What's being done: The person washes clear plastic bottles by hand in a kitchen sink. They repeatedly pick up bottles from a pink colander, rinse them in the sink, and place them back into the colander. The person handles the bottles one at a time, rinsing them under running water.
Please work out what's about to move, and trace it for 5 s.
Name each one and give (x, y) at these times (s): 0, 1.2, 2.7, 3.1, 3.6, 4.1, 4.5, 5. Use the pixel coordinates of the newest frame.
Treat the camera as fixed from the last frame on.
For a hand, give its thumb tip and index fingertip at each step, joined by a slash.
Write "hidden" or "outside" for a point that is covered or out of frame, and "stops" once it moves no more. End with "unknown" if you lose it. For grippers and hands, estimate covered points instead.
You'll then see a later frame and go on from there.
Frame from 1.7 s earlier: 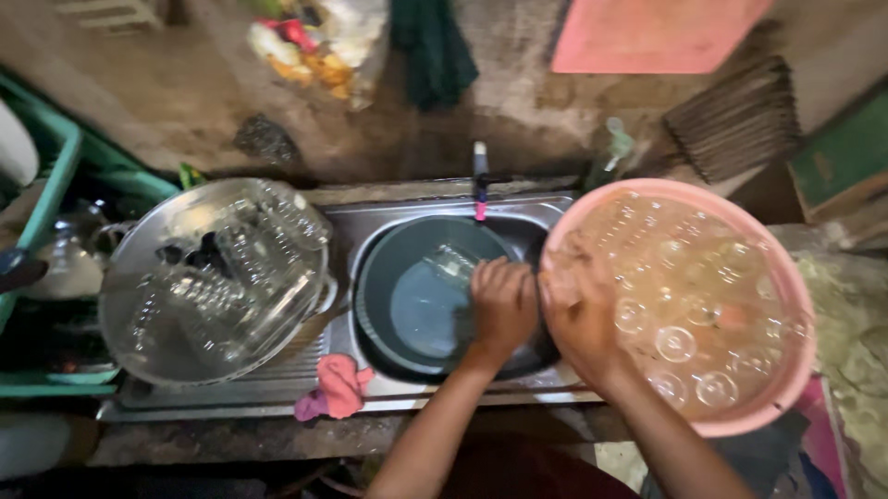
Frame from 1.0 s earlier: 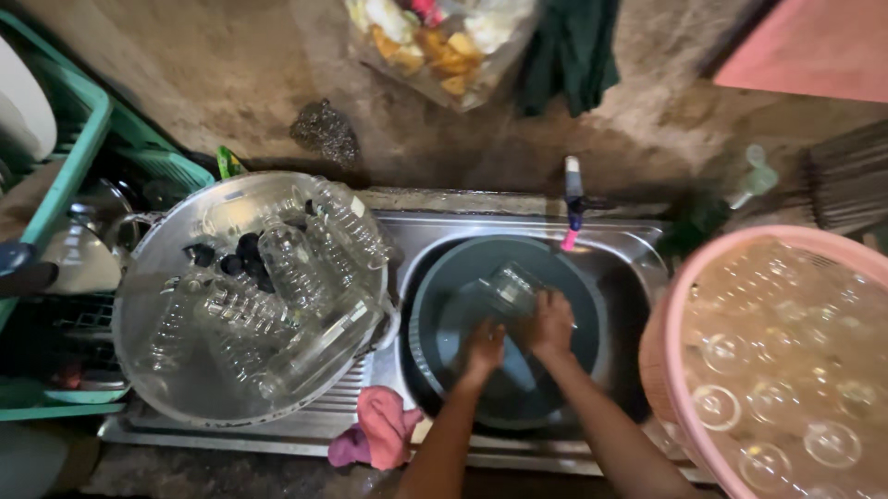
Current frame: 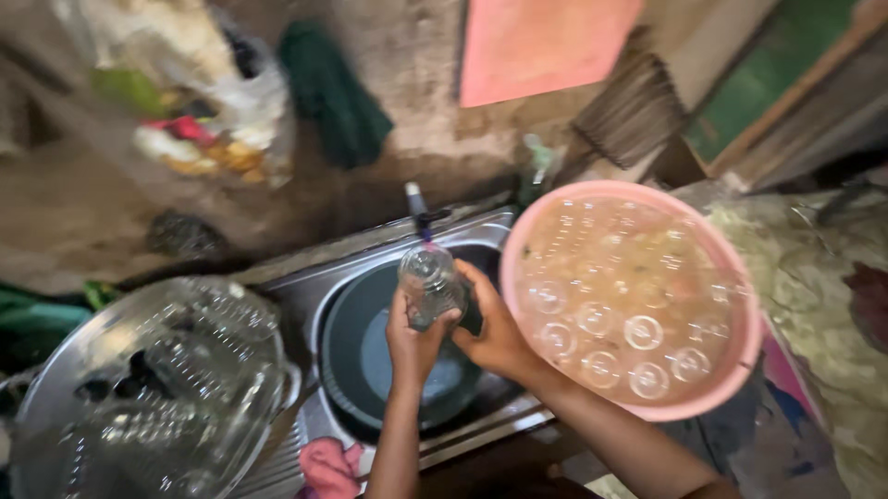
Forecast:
clear plastic bottle with white sticker: (431, 284) (718, 237) (722, 245) stops
clear plastic bottle: hidden (533, 313) (405, 322) (412, 318) (396, 327) (581, 228) (628, 220) (614, 211)
left hand: (457, 314)/(424, 279) (703, 283)/(715, 242) (406, 325)/(395, 307) (410, 367)/(401, 353) (405, 357)/(386, 328) (525, 295)/(508, 255) (565, 308)/(549, 267) (558, 326)/(541, 283)
right hand: (450, 330)/(456, 263) (718, 248)/(775, 225) (427, 319)/(430, 300) (434, 341)/(442, 304) (409, 329)/(413, 306) (553, 230)/(582, 187) (601, 222)/(627, 190) (598, 217)/(624, 189)

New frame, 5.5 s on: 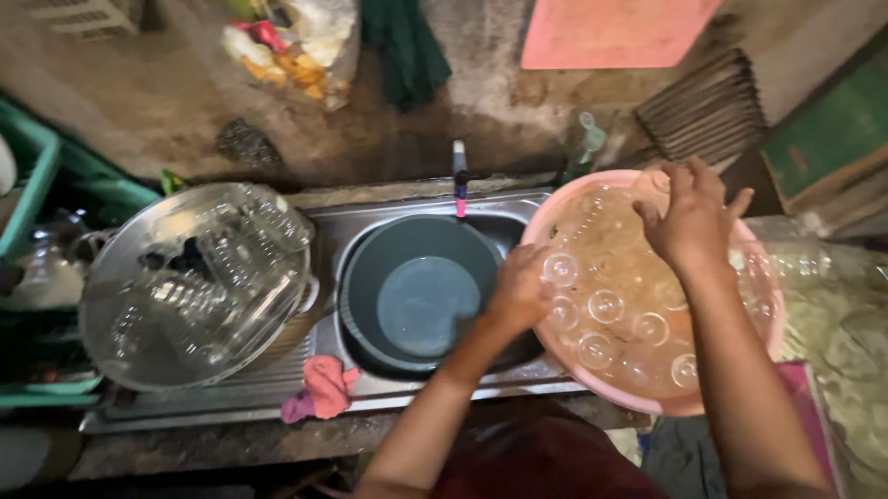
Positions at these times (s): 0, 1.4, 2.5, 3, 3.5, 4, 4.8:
pink plastic colander: (652, 291) (665, 295) outside outside outside outside outside
clear plastic bottle with white sticker: (781, 263) (816, 259) outside outside outside outside outside
clear plastic bottle: (655, 194) (681, 201) outside outside outside outside outside
left hand: (550, 285)/(549, 244) (583, 269)/(574, 256) outside outside outside outside outside
right hand: (637, 208)/(667, 167) (822, 332)/(810, 333) outside outside outside outside outside

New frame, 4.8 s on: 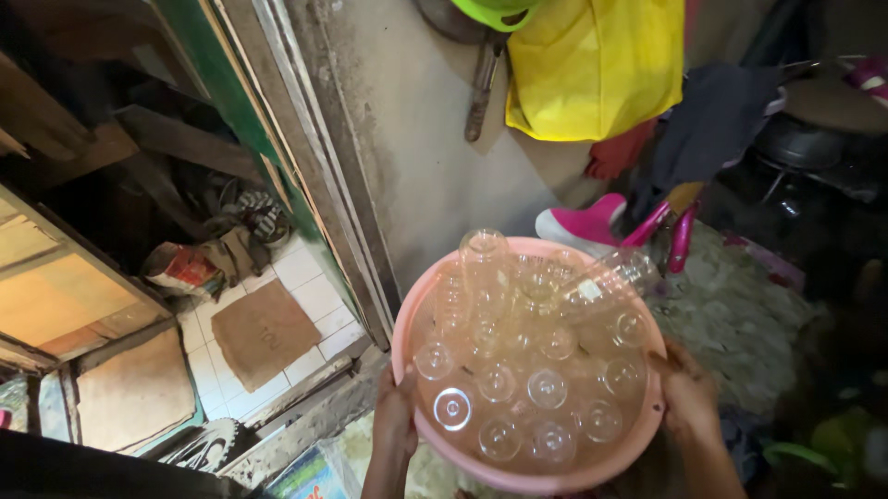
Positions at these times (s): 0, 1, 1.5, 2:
pink plastic colander: (529, 363) (504, 302) (496, 300) (487, 291)
clear plastic bottle with white sticker: (606, 284) (544, 225) (538, 226) (517, 230)
clear plastic bottle: (484, 263) (453, 241) (453, 238) (438, 236)
left hand: (409, 368)/(411, 359) (420, 331)/(418, 331) (419, 324)/(409, 314) (409, 360)/(378, 356)
right hand: (652, 358)/(654, 341) (581, 272)/(575, 264) (568, 273)/(562, 265) (570, 250)/(586, 228)

